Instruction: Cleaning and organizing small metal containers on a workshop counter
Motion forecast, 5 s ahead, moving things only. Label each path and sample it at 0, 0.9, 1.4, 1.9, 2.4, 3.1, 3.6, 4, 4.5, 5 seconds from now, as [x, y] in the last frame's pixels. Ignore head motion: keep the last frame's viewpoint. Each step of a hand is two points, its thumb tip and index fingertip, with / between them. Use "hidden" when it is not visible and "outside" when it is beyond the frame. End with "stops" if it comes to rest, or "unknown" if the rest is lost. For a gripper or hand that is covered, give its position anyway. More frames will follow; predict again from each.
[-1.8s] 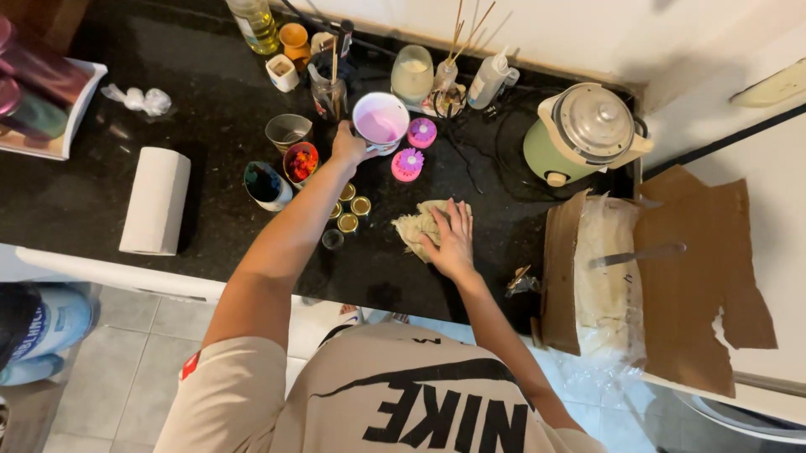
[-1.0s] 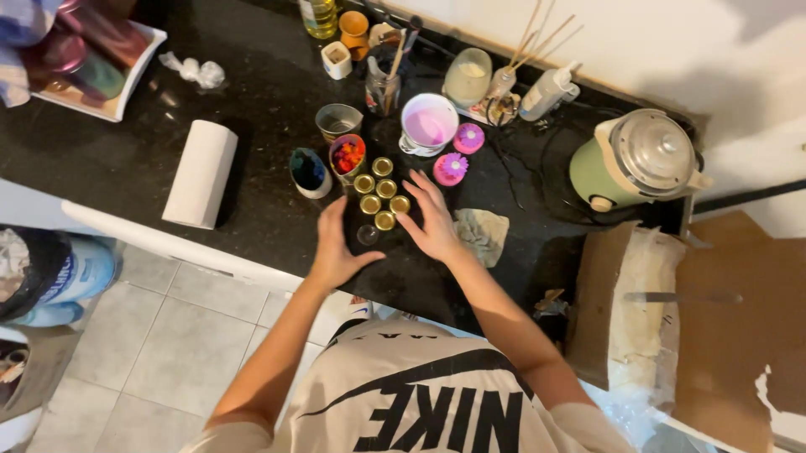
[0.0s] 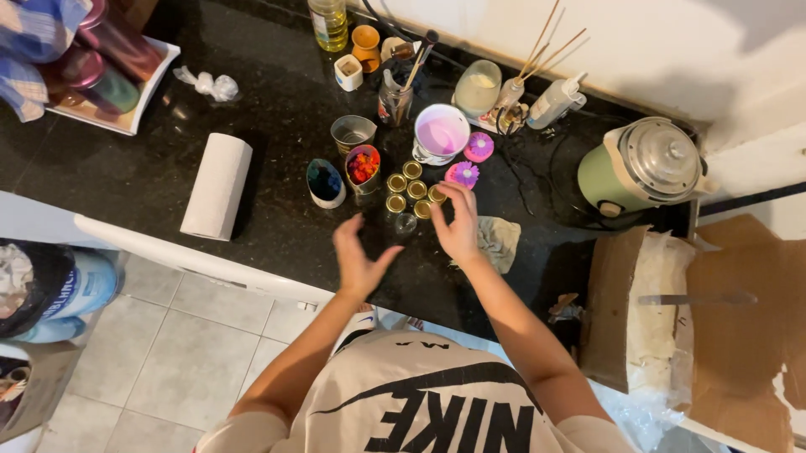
stained beige rag: [497, 243] [497, 243] [497, 243] [501, 250] [466, 275] [480, 268] stops
white can with dark blue wax: [325, 182] [321, 178] [396, 231] [474, 224] [488, 213] [496, 218] stops
can with red wax pieces: [363, 167] [388, 158] [514, 183] stops
paper towel roll: [217, 186] [217, 186] [217, 186] [217, 186] [217, 186] [259, 192] [383, 250] [400, 280] [407, 272] [291, 166]
white paper towel sheet: hidden hidden hidden hidden hidden hidden [273, 270] [304, 308] [313, 315] [191, 278]
left hand: [401, 250]/[358, 214] [343, 201]/[285, 151] [412, 262]/[375, 182] [487, 252]/[469, 187] [501, 240]/[479, 180] [276, 210]/[235, 195] [203, 286]/[221, 282] [264, 296]/[204, 231] [255, 304]/[231, 317] [119, 306]/[121, 314]
right hand: [431, 204]/[436, 186] [373, 191]/[414, 127] [499, 206]/[543, 155] [480, 265]/[485, 245] [469, 289]/[462, 274] [357, 274]/[359, 229] [430, 215]/[370, 221] [428, 238]/[377, 240] [419, 244]/[395, 243] [267, 155]/[302, 130]

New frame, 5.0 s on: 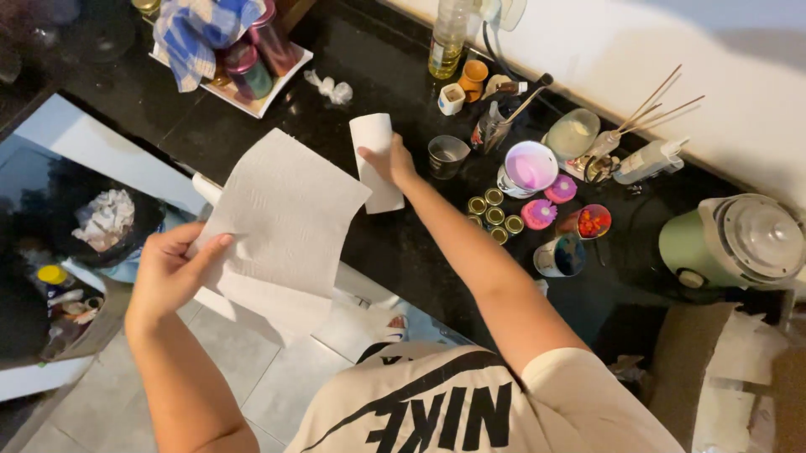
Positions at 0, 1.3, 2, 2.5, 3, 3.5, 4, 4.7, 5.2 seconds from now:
stained beige rag: [528, 300] [528, 300] [580, 343] [610, 351] stops
white can with dark blue wax: [559, 255] [559, 255] [559, 255] [565, 253] [596, 287] [535, 263] [535, 263] [529, 261] [538, 258]
can with red wax pieces: [589, 221] [589, 221] [589, 221] [589, 221] [589, 221] [589, 221] [594, 219] [574, 277] [576, 280]
white paper towel sheet: [283, 233] [553, 311] [463, 294] [504, 285] [515, 314] [511, 309] [522, 303] stops
left hand: [225, 240]/[224, 248] [506, 348]/[514, 343] [416, 306]/[420, 299] [473, 274]/[479, 274] [501, 288]/[502, 287] [491, 285]/[487, 273] [536, 325]/[520, 273] [520, 286]/[533, 228] [525, 282]/[527, 234]
right hand: [361, 148]/[391, 134] [586, 265]/[597, 247] [582, 369]/[582, 350] [548, 263]/[573, 258] [580, 304]/[627, 291] [564, 276]/[598, 255] [564, 227]/[603, 209] [546, 293]/[583, 264] [550, 294]/[585, 266]

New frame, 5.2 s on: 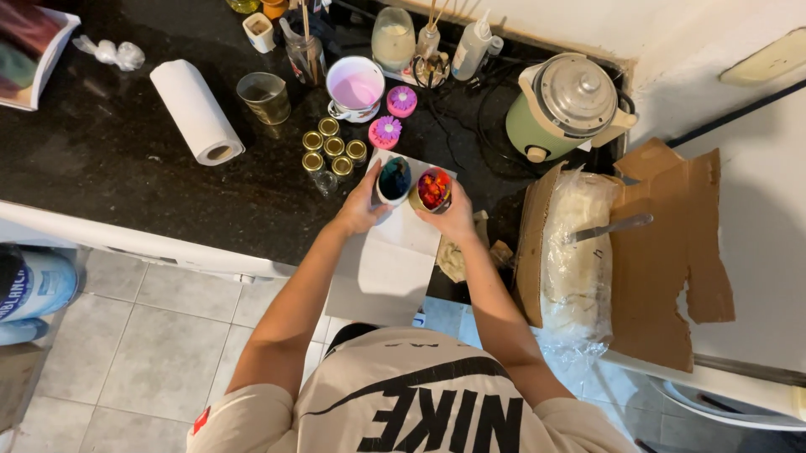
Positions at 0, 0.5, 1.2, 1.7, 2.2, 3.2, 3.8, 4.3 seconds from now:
white can with dark blue wax: [393, 180] [392, 174] [392, 174] [392, 174] [392, 174] [397, 176] [437, 135] [446, 125]
can with red wax pieces: [433, 190] [430, 188] [430, 188] [430, 188] [430, 188] [434, 185] [473, 142] [481, 134]
empty metal can: [263, 96] [263, 96] [263, 96] [249, 96] [306, 173] [404, 214] [446, 173] [452, 165]
white paper towel sheet: [397, 229] [397, 221] [394, 205] [351, 196] [351, 196] [405, 192] [436, 151] [443, 156]
torn piece of paper towel: hidden hidden [339, 289] [297, 290] [299, 301] [357, 240] [357, 240] [396, 229]
left hand: [391, 207]/[378, 158] [390, 309]/[407, 270] [351, 306]/[363, 287] [271, 305]/[279, 289] [277, 289]/[289, 297] [390, 234]/[377, 177] [434, 193]/[417, 139] [411, 199]/[398, 179]
right hand: [416, 212]/[442, 174] [381, 240]/[370, 225] [371, 251]/[365, 224] [248, 123]/[244, 58] [296, 192]/[297, 136] [400, 235]/[448, 199] [435, 190]/[484, 153] [413, 229]/[420, 211]

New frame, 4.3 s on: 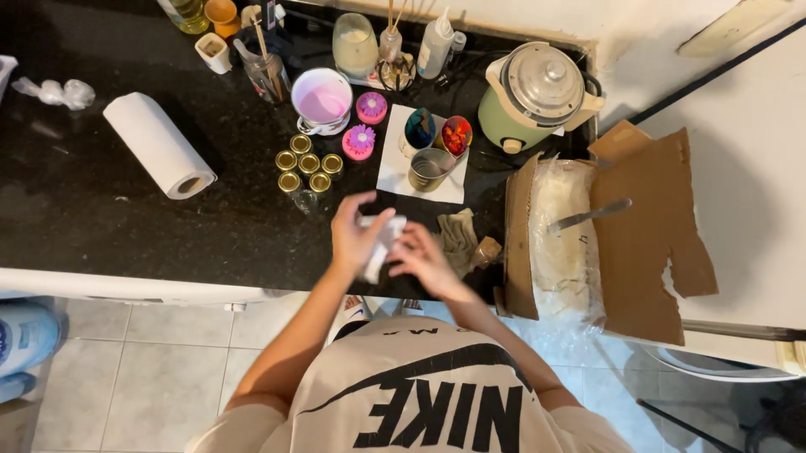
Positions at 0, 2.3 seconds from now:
torn piece of paper towel: [382, 244] [450, 378]
left hand: [393, 214]/[378, 196] [499, 348]/[474, 381]

